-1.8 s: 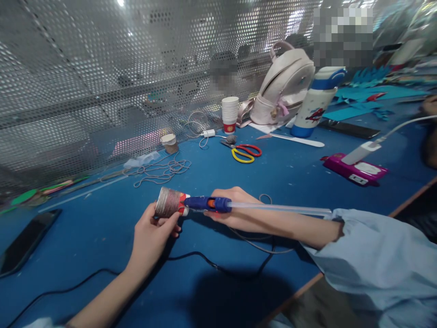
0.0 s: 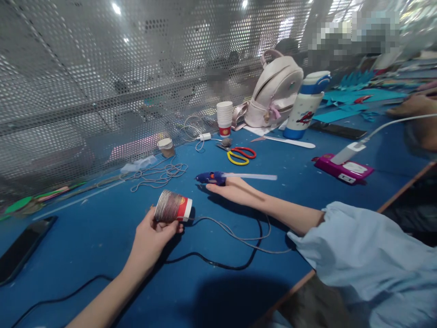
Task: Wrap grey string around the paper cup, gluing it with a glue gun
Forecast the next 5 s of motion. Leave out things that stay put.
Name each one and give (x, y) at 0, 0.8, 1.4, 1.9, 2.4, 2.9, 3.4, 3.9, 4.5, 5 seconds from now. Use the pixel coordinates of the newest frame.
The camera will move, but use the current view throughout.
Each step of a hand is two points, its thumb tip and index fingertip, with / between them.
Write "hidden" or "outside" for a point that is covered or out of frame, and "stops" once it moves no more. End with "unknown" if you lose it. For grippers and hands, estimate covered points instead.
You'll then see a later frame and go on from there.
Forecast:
string-wrapped red paper cup: (173, 208) (177, 208) (180, 212) stops
grey string: (220, 224) (260, 203) stops
left hand: (181, 218)/(173, 212) (180, 219)/(178, 210) (182, 220)/(181, 216) (191, 226)/(181, 219) (189, 224)/(181, 218) (189, 226)/(180, 221) (189, 226)/(181, 222) (189, 229)/(181, 224) (183, 228)/(181, 224) (174, 217)/(179, 216)
right hand: (208, 186)/(213, 191) (193, 220)/(194, 210) (191, 213)/(194, 214) (191, 214)/(194, 215) (191, 213)/(194, 215) (192, 212)/(195, 213) (193, 212)/(196, 213) (194, 210)/(197, 212) (195, 209)/(197, 211) (194, 228)/(188, 200)

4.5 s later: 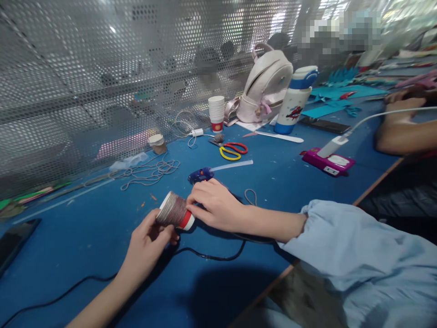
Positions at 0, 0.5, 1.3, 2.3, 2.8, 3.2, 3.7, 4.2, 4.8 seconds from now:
string-wrapped red paper cup: (174, 211) (174, 209) (171, 207) (161, 203) stops
blue hot glue gun: (203, 176) (203, 176) (203, 176) (203, 176) (195, 203) (195, 213) (197, 211) (199, 202) (199, 206)
grey string: (251, 196) (250, 197) (250, 197) (211, 232) stops
left hand: (175, 224)/(173, 220) (165, 213)/(171, 213) (181, 219)/(172, 212) (172, 213)/(164, 207) (171, 210)/(163, 206) (171, 212)/(163, 209) stops
right hand: (187, 204)/(190, 207) (187, 223)/(180, 196) (186, 215)/(191, 215) (205, 187)/(204, 186) (192, 215)/(202, 211) (196, 223)/(201, 216) (198, 222)/(201, 215) (198, 212)/(204, 211) (198, 214)/(205, 214)

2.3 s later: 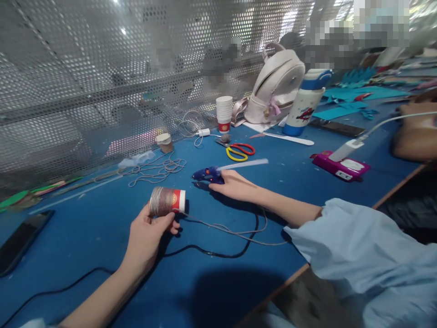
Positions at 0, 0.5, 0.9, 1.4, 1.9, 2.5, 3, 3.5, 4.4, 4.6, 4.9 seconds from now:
blue hot glue gun: (209, 176) (203, 202) (202, 212) (203, 211) (206, 202) (206, 206) (206, 204) (208, 198) (210, 189) (211, 182) (212, 174)
right hand: (210, 187)/(210, 187) (197, 214)/(207, 211) (201, 223)/(206, 216) (204, 221)/(206, 215) (204, 212)/(209, 211) (204, 214)/(210, 214) (204, 212)/(210, 214) (202, 209)/(212, 208) (203, 203)/(209, 206) (205, 194)/(219, 202) (206, 181)/(214, 193)

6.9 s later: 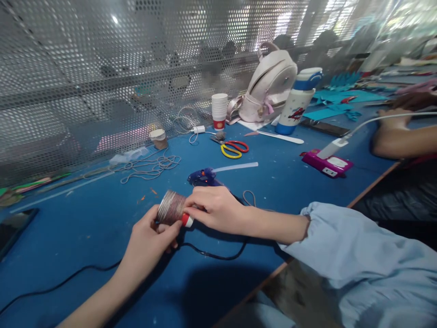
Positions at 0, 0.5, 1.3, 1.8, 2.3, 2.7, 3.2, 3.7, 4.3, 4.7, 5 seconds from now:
left hand: (184, 219)/(176, 217) (182, 220)/(175, 219) (182, 222)/(174, 221) (180, 223)/(173, 221) (176, 221)/(174, 226) (160, 206)/(170, 218) (183, 217)/(180, 213) (179, 214)/(177, 213) (186, 219)/(179, 220) (184, 219)/(177, 221) (180, 215)/(173, 214)
right hand: (186, 207)/(186, 211) (187, 206)/(187, 209) (190, 203)/(190, 207) (192, 203)/(191, 206) (192, 204)/(191, 207) (184, 220)/(184, 190) (188, 217)/(179, 195) (187, 211)/(187, 209) (186, 210)/(189, 211) (187, 210)/(190, 210) (186, 224)/(188, 220)

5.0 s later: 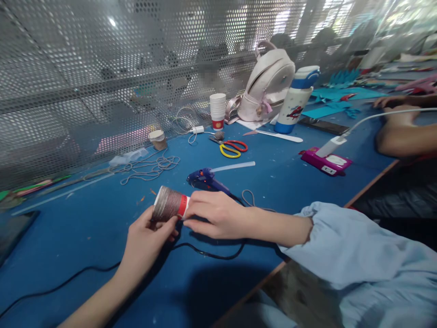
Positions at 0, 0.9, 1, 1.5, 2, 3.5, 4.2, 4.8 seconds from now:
string-wrapped red paper cup: (171, 204) (165, 201) stops
blue hot glue gun: (205, 179) (201, 179) (204, 180) (201, 207) (201, 214) (204, 210) (210, 175) (206, 180)
left hand: (179, 215)/(172, 215) (175, 210)/(168, 207) (174, 209)/(166, 207) (174, 210)/(166, 209) (174, 210)/(166, 210) (174, 212)/(166, 211) (173, 212)/(166, 210) (173, 210)/(164, 207)
right hand: (185, 224)/(187, 220) (202, 189)/(204, 189) (201, 192)/(205, 192) (196, 219)/(204, 216) (199, 225)/(203, 219) (206, 220)/(209, 221) (203, 188)/(210, 194) (215, 196)/(234, 198)

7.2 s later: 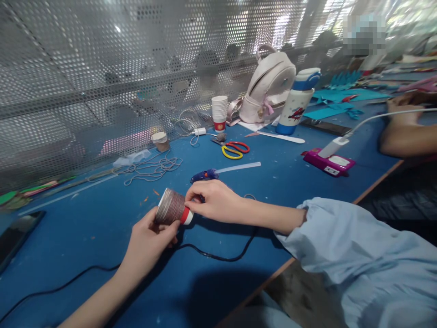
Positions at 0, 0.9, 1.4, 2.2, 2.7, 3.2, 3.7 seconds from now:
string-wrapped red paper cup: (173, 209) (172, 209) (175, 202) (165, 201) stops
blue hot glue gun: (207, 176) (207, 176) (207, 176) (208, 180) (204, 181) (200, 205) (200, 210)
grey string: (249, 196) (250, 196) (250, 199) (213, 216) (213, 216) (213, 216) hidden
left hand: (180, 219)/(175, 219) (163, 209)/(171, 221) (177, 214)/(175, 207) (174, 208)/(165, 205) stops
right hand: (189, 202)/(188, 205) (182, 212)/(182, 198) (186, 217)/(179, 186) (213, 199)/(235, 199) (203, 192)/(205, 191) (195, 216)/(201, 211) (198, 219)/(203, 212)

